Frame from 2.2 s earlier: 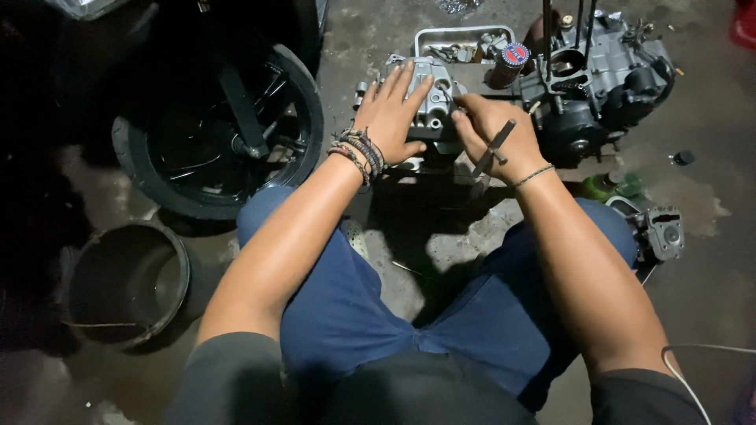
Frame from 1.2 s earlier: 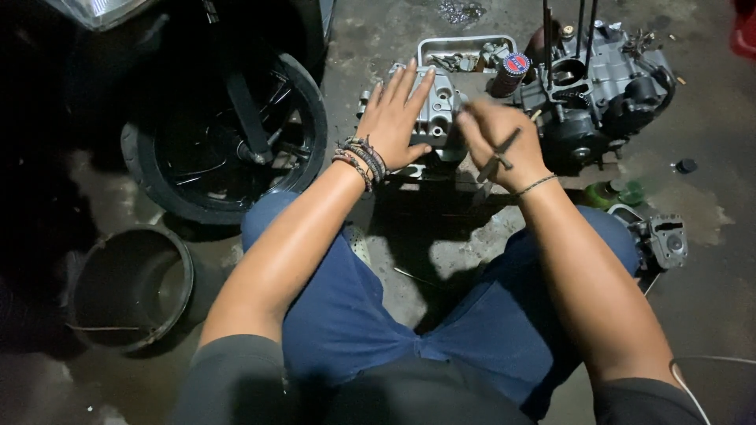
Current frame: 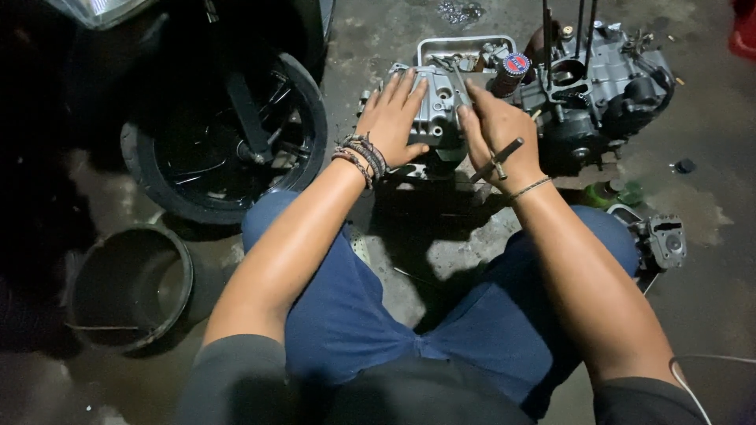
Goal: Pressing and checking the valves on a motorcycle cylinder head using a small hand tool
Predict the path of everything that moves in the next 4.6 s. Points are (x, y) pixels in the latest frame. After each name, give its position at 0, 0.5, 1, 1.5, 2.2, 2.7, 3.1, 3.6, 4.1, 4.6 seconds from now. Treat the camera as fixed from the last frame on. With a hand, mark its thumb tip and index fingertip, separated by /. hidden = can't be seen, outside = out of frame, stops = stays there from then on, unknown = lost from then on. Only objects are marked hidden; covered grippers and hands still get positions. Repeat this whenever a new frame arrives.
T-handle metal tool: (495, 158) (486, 157) (477, 159) (473, 162) (470, 162) (464, 161) stops
left hand: (421, 146)/(423, 78) (428, 143)/(425, 59) (416, 146)/(424, 78) (418, 145)/(421, 77) (422, 146)/(426, 73) (418, 146)/(427, 78) (422, 132)/(427, 54) (419, 149)/(423, 74) stops
right hand: (467, 112)/(470, 86) (456, 128)/(456, 109) (452, 122)/(458, 104) (448, 122)/(458, 96) (444, 125)/(454, 98) (443, 126)/(457, 92) stops

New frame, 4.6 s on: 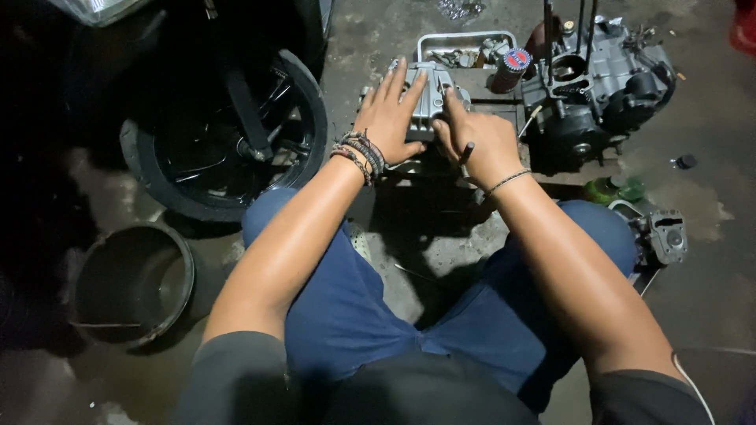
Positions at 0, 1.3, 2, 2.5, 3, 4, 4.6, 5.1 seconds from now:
T-handle metal tool: (464, 155) (468, 153) (470, 154) (468, 148) (479, 143) (483, 151) (489, 143) (477, 140)
left hand: (419, 145)/(424, 70) (413, 141)/(423, 70) (416, 139)/(428, 60) (418, 143)/(427, 75) (425, 133)/(421, 55) (422, 140)/(427, 73) (431, 132)/(433, 57) (424, 137)/(436, 58)
right hand: (440, 120)/(456, 88) (443, 117)/(454, 88) (444, 118)/(454, 89) (444, 111)/(455, 90) (456, 106)/(455, 98) (458, 101)/(470, 60) (464, 88)/(482, 41) (454, 105)/(463, 85)

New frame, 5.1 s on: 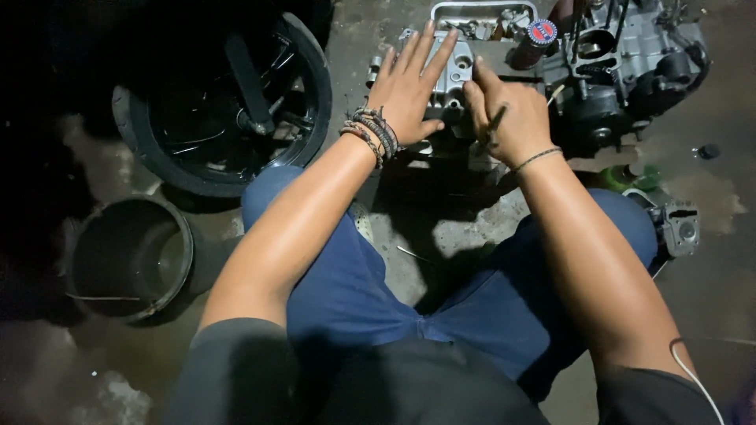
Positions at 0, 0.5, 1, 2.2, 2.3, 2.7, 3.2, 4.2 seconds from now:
T-handle metal tool: (493, 125) (501, 128) (506, 130) (503, 132) (506, 133) (507, 133) (547, 147) (553, 161)
silver motorcycle cylinder head: (441, 80) (440, 82) (439, 82) (438, 85) (438, 84) (437, 85) (440, 107) (453, 101)
left hand: (436, 120)/(453, 33) (445, 106)/(444, 14) (434, 121)/(440, 47) (432, 127)/(439, 51) (432, 127)/(438, 51) (430, 128)/(432, 54) (415, 133)/(385, 63) (435, 139)/(401, 82)
right hand: (470, 85)/(480, 64) (471, 83)/(474, 72) (482, 79)/(495, 31) (474, 88)/(472, 77) (486, 82)/(485, 53) (487, 76)/(493, 40) (524, 101)/(515, 98) (520, 111)/(519, 135)

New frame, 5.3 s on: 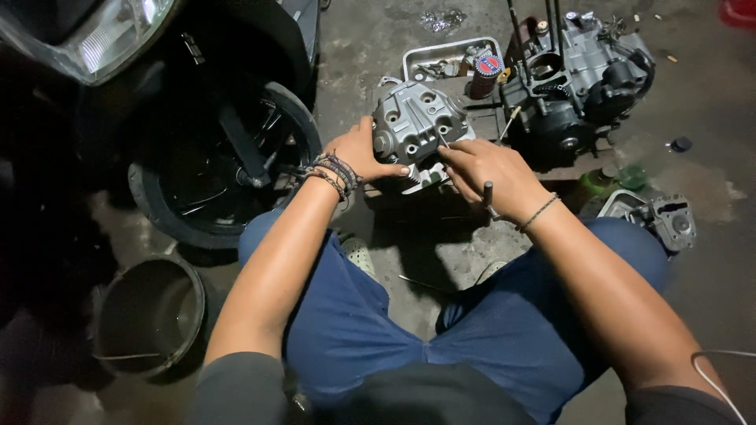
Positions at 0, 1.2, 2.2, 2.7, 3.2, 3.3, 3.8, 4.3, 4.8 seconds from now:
T-handle metal tool: (487, 198) (475, 195) (474, 195) (473, 194) (482, 193) (483, 191) (515, 178) (525, 160) (536, 151)
right hand: (451, 170)/(445, 154) (451, 171)/(441, 155) (452, 166)/(438, 158) (449, 166)/(440, 160) (454, 166)/(439, 161) (454, 164)/(440, 159) (479, 150)/(458, 145) (481, 141)/(456, 138) (490, 131)/(469, 129)

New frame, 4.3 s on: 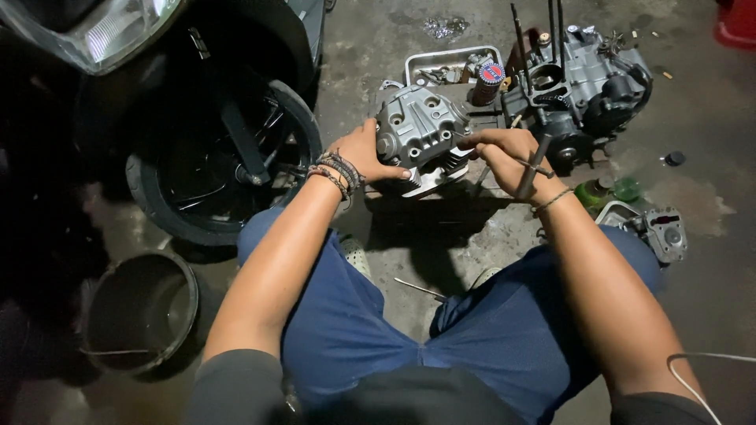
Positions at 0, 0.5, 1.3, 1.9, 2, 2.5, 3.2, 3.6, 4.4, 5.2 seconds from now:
T-handle metal tool: (530, 166) (541, 158) (531, 158) (503, 187) (498, 188) (514, 182) (523, 178) (523, 178) (508, 187) (520, 176)
right hand: (487, 146)/(463, 142) (496, 137)/(475, 133) (489, 145)/(469, 139) (472, 154)/(454, 145) (469, 158)/(454, 149) (477, 158)/(461, 153) (485, 148)/(465, 144) (480, 152)/(464, 145) (477, 153)/(466, 149) (482, 148)/(470, 147)

